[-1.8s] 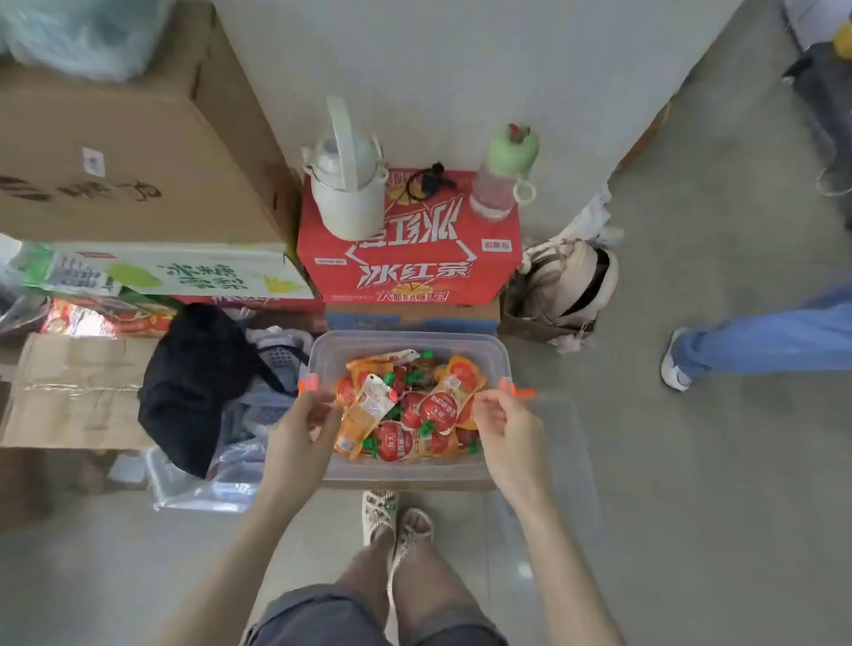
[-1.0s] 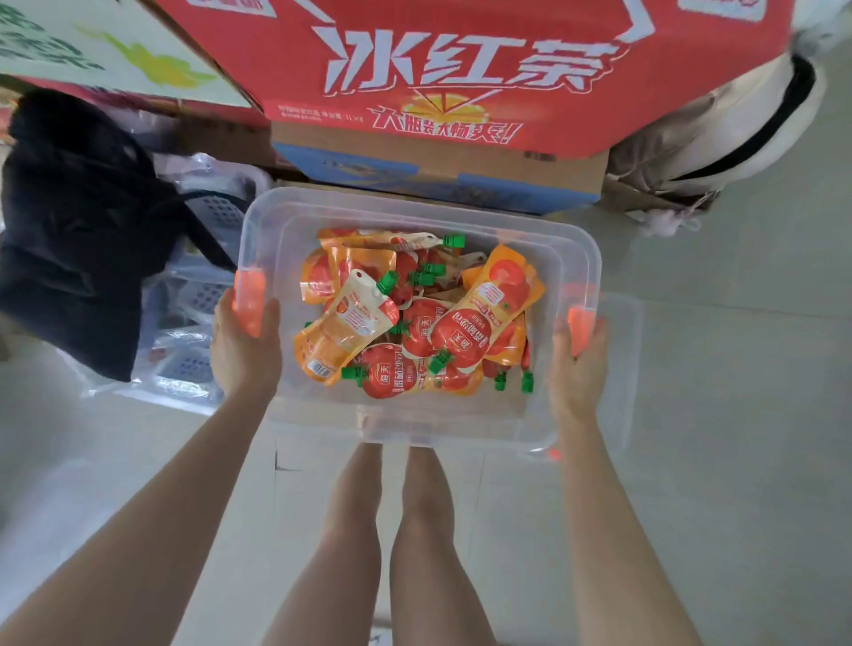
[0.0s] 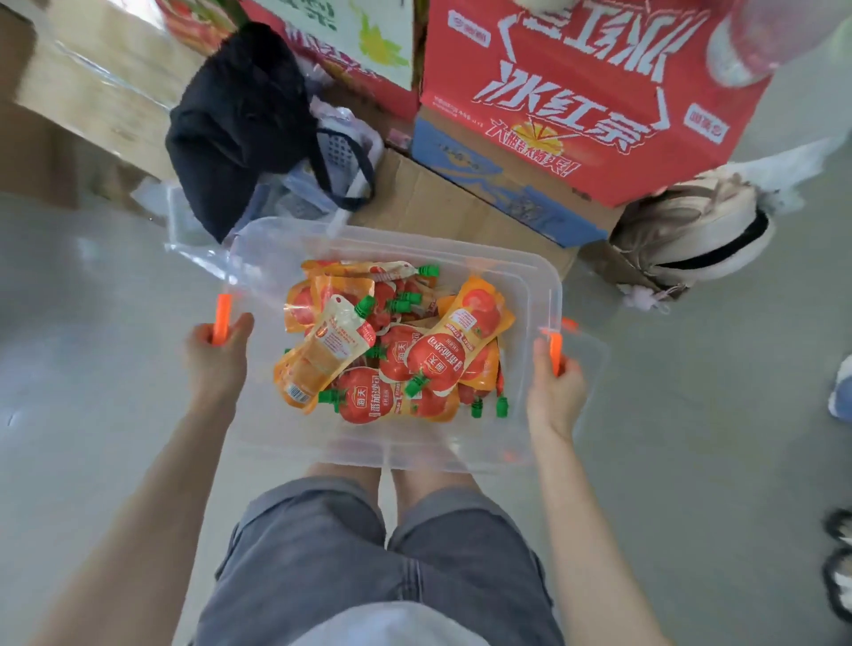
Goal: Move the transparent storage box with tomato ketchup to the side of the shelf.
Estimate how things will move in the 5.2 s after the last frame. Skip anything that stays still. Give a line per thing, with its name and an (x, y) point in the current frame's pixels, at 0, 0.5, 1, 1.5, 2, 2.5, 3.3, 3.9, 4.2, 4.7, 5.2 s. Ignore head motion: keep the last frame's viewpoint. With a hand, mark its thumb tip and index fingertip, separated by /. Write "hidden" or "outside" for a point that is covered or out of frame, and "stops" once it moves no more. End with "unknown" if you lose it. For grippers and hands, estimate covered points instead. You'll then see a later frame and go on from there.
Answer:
transparent storage box with orange latches: (390, 344) (171, 494) outside outside outside outside outside outside outside outside outside
left hand: (250, 313)/(238, 336) outside/(27, 593) outside outside outside outside outside outside outside outside outside
right hand: (544, 336)/(540, 357) (285, 362)/(310, 382) outside outside outside outside outside outside outside outside outside

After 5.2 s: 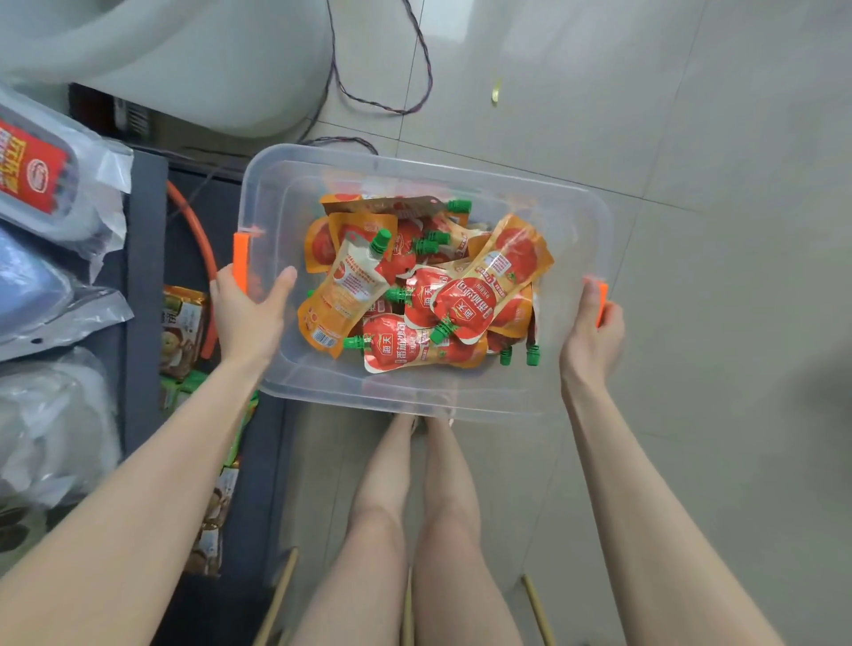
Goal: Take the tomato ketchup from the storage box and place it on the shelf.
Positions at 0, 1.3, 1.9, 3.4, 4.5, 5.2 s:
ketchup pouch with green cap: (343, 296) (348, 280) (161, 618) hidden hidden hidden
ketchup pouch with green cap: (493, 280) (487, 269) outside hidden hidden hidden
left hand: (288, 264)/(251, 265) (356, 278)/(339, 269) outside/(110, 455) unknown
right hand: (594, 280)/(578, 312) (449, 279)/(484, 289) (388, 623)/(348, 554) unknown

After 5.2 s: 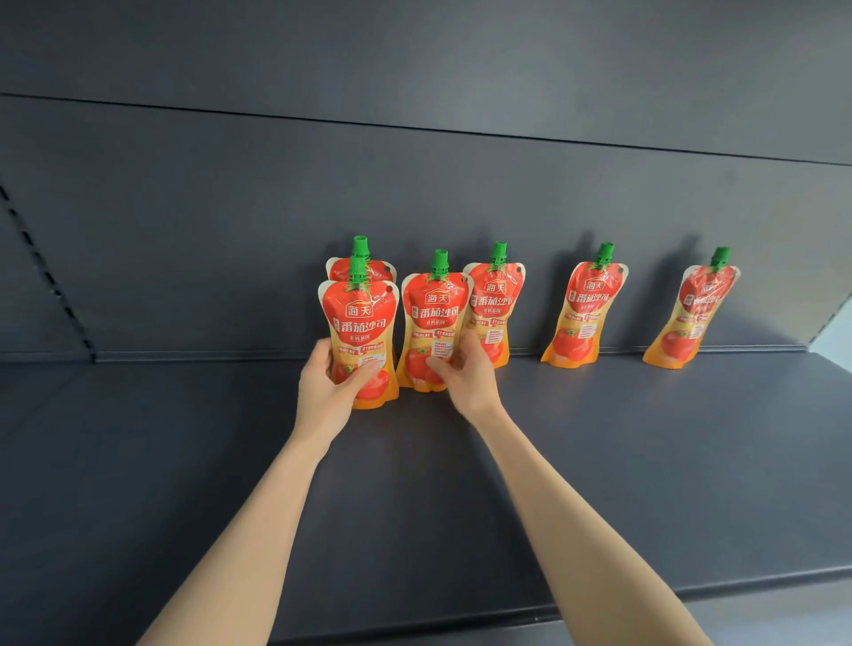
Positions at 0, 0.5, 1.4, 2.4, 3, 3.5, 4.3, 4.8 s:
ketchup pouch with green cap: (433, 330) (442, 323) (433, 317) (430, 305) stops
left hand: (381, 358)/(356, 337) (378, 356)/(353, 334) (377, 357)/(347, 336) (488, 393)/(482, 371) outside outside outside outside
right hand: (429, 353)/(442, 333) (439, 345)/(450, 327) (433, 341)/(446, 322) (575, 395)/(568, 379) outside outside outside outside

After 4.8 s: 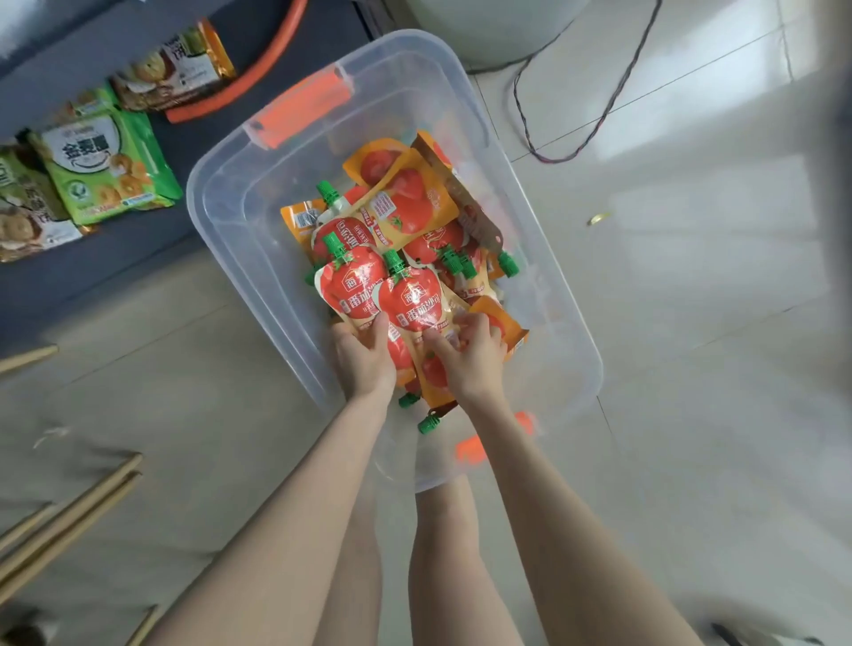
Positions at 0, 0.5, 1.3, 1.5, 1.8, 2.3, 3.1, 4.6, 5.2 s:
ketchup pouch with green cap: (365, 306) (373, 341) hidden hidden hidden hidden hidden hidden hidden
ketchup pouch with green cap: (426, 326) (424, 352) hidden hidden hidden hidden hidden hidden hidden
left hand: (379, 308)/(362, 321) (381, 326)/(375, 329) unknown
right hand: (423, 322)/(450, 321) (422, 342)/(438, 350) unknown

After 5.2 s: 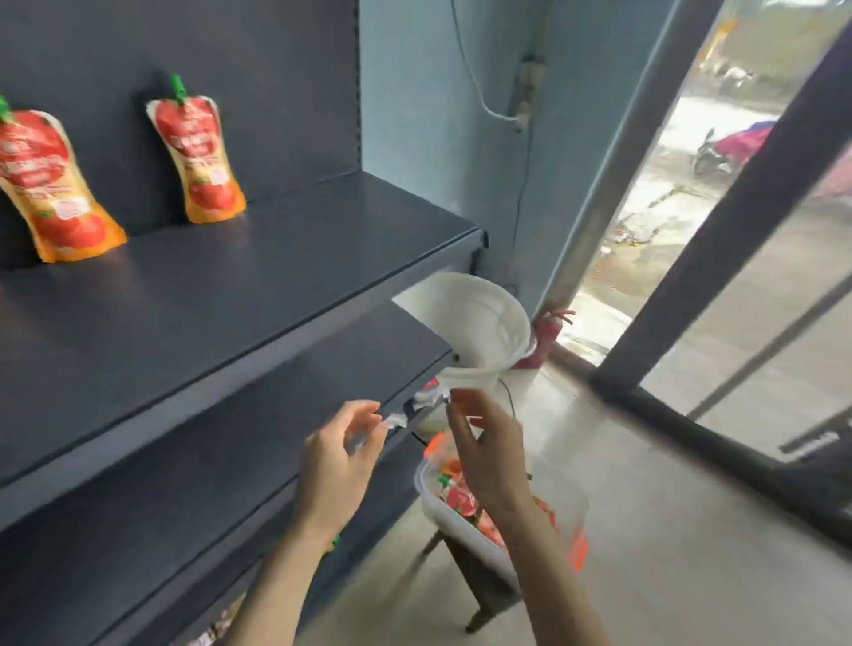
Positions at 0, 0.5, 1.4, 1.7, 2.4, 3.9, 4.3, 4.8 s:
ketchup pouch with green cap: hidden (505, 421) (473, 467) (470, 476) (464, 476) (475, 451) (493, 433) (486, 416)
ketchup pouch with green cap: hidden (492, 481) (492, 481) (490, 480) (488, 473) (530, 487) (537, 474) (527, 434)
left hand: (386, 426)/(386, 412) (493, 432)/(497, 426) (475, 466)/(461, 459) (475, 466)/(458, 465) (467, 469)/(445, 462) (481, 449)/(468, 445) (482, 420)/(479, 424) (484, 425)/(467, 416)
right hand: (451, 405)/(446, 395) (540, 430)/(534, 430) (500, 471)/(507, 471) (494, 476)/(502, 480) (496, 474)/(504, 484) (539, 464)/(531, 469) (535, 448)/(529, 456) (528, 400)/(512, 410)

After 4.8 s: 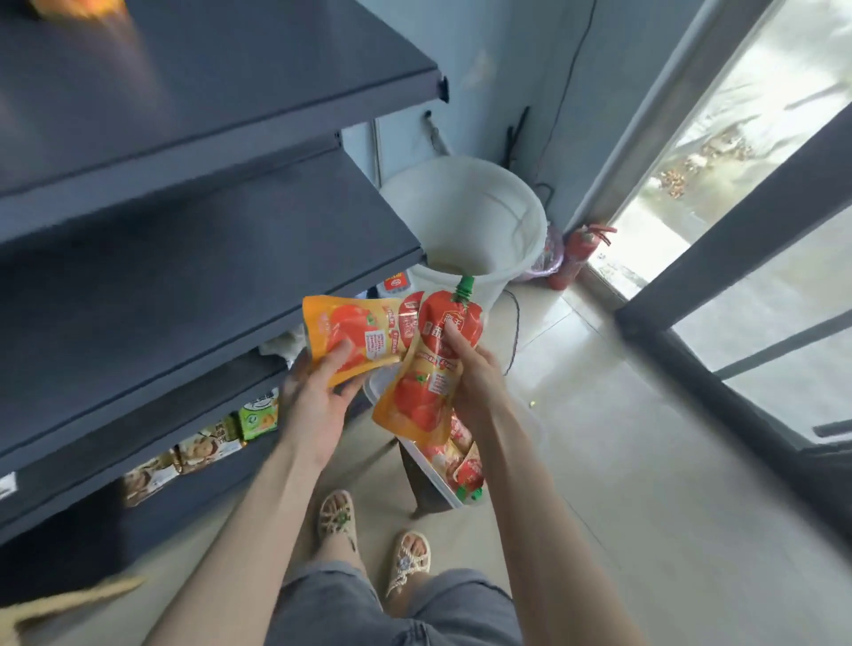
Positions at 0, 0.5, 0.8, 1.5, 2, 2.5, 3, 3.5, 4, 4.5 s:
ketchup pouch with green cap: (362, 333) outside outside outside outside outside outside outside outside hidden
ketchup pouch with green cap: (430, 365) (112, 250) outside outside outside outside outside outside outside hidden
left hand: (353, 344)/(349, 330) outside/(2, 249) outside outside outside outside outside outside outside (342, 408)/(349, 391)
right hand: (437, 325)/(426, 334) (46, 178)/(62, 193) outside outside outside outside outside outside outside (425, 430)/(414, 417)

